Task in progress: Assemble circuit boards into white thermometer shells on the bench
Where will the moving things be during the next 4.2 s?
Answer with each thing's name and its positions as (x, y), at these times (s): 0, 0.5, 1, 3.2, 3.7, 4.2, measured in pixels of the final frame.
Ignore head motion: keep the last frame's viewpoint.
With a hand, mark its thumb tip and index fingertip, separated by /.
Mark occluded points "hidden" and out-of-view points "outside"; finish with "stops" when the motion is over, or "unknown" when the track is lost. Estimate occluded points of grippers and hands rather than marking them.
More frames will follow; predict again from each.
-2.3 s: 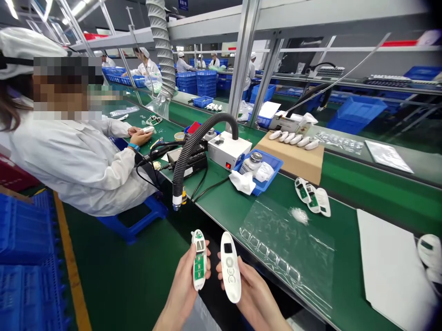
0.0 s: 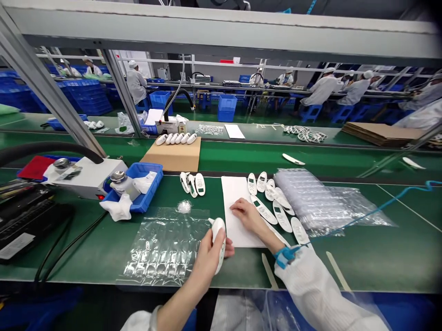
white thermometer body with green circuit board: (218, 241) (222, 232) (205, 248) (196, 137) stops
white thermometer front cover: (222, 246) (227, 236) (207, 253) hidden hidden hidden
white thermometer front cover: (294, 159) (294, 159) (294, 159) (294, 159) (246, 151) (216, 146)
left hand: (225, 229)/(227, 236) (225, 218)/(229, 223) (200, 227)/(217, 248) unknown
right hand: (233, 210)/(228, 211) (235, 205)/(236, 207) (210, 233)/(212, 240) (191, 137)/(193, 138) (210, 144)/(213, 144) (233, 159)/(235, 158)

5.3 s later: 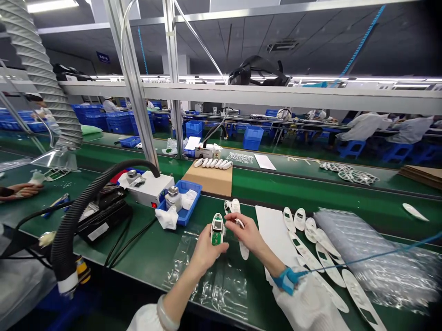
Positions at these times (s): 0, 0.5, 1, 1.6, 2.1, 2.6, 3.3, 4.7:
white thermometer body with green circuit board: (217, 231) (198, 241) (190, 298) (194, 329) outside outside outside outside
white thermometer front cover: (242, 240) (231, 233) (218, 284) (218, 302) outside outside outside outside
left hand: (227, 245)/(222, 229) (206, 247)/(203, 248) (205, 294)/(203, 293) (211, 328)/outside outside outside outside outside
right hand: (225, 223)/(225, 220) (221, 224)/(221, 229) (215, 240)/(214, 256) (218, 272)/(217, 284) outside outside (226, 304)/(221, 306) (206, 315)/(210, 325)

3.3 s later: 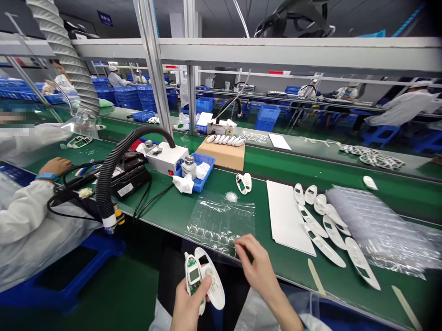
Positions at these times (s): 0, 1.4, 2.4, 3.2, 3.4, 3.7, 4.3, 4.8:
white thermometer body with green circuit board: (193, 279) (197, 269) (87, 275) (106, 254) (114, 253) (119, 274) (127, 271) (150, 256)
white thermometer front cover: (211, 278) (216, 277) (105, 257) (122, 248) (136, 247) (145, 260) (148, 259) (156, 257)
left hand: (210, 274)/(207, 278) (218, 271)/(211, 272) (71, 266)/(100, 262) (96, 240)/(122, 240) (104, 238)/(125, 243) (109, 261)/(130, 258) (120, 256)/(137, 249) (153, 246)/(157, 235)
right hand: (238, 248)/(233, 249) (221, 253)/(224, 260) (108, 237)/(106, 256) (123, 231)/(120, 244) (138, 233)/(132, 248) (151, 245)/(141, 255) (150, 254)/(143, 250) (152, 264)/(151, 248)

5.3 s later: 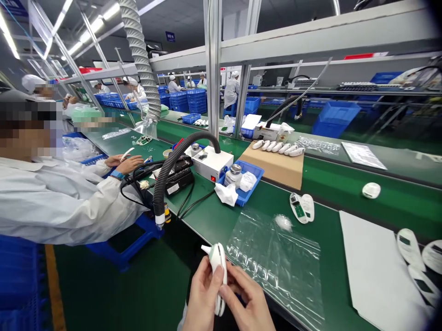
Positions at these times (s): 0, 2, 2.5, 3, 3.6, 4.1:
white thermometer body with green circuit board: (216, 274) (286, 251) (270, 255) (256, 258) (313, 289) (366, 289)
white thermometer front cover: (222, 278) (294, 256) (275, 260) (259, 263) (318, 296) (377, 304)
white thermometer front cover: (371, 190) (371, 190) (318, 169) (335, 214) stops
right hand: (222, 283)/(217, 261) (291, 237)/(277, 236) (317, 174)/(312, 173) (324, 194)/(325, 191) (388, 274)/(378, 270) (384, 275)/(381, 275)

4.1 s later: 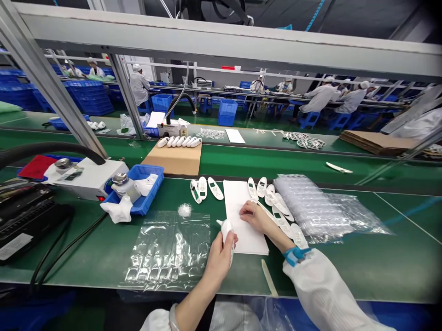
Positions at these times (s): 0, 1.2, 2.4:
white thermometer body with green circuit board: (227, 236) (201, 262) (195, 265)
white thermometer front cover: (231, 243) (203, 266) (201, 270)
left hand: (231, 231)/(235, 234) (192, 241)/(212, 258) (202, 247)/(209, 261)
right hand: (242, 216)/(240, 217) (207, 241)/(208, 251) (202, 245)/(203, 250)

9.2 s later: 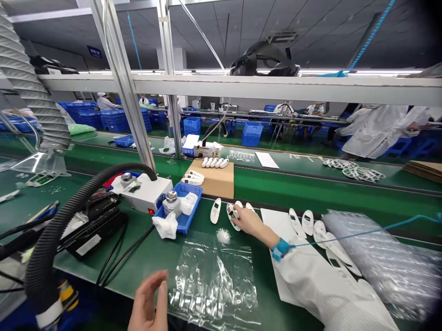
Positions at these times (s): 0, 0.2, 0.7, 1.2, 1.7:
white thermometer body with green circuit board: (233, 217) (236, 217) (222, 282) (195, 288) (167, 302)
right hand: (234, 215)/(232, 209) (237, 221)/(234, 213) (227, 281)/(231, 287) (226, 236)/(227, 244) (208, 202)/(211, 201)

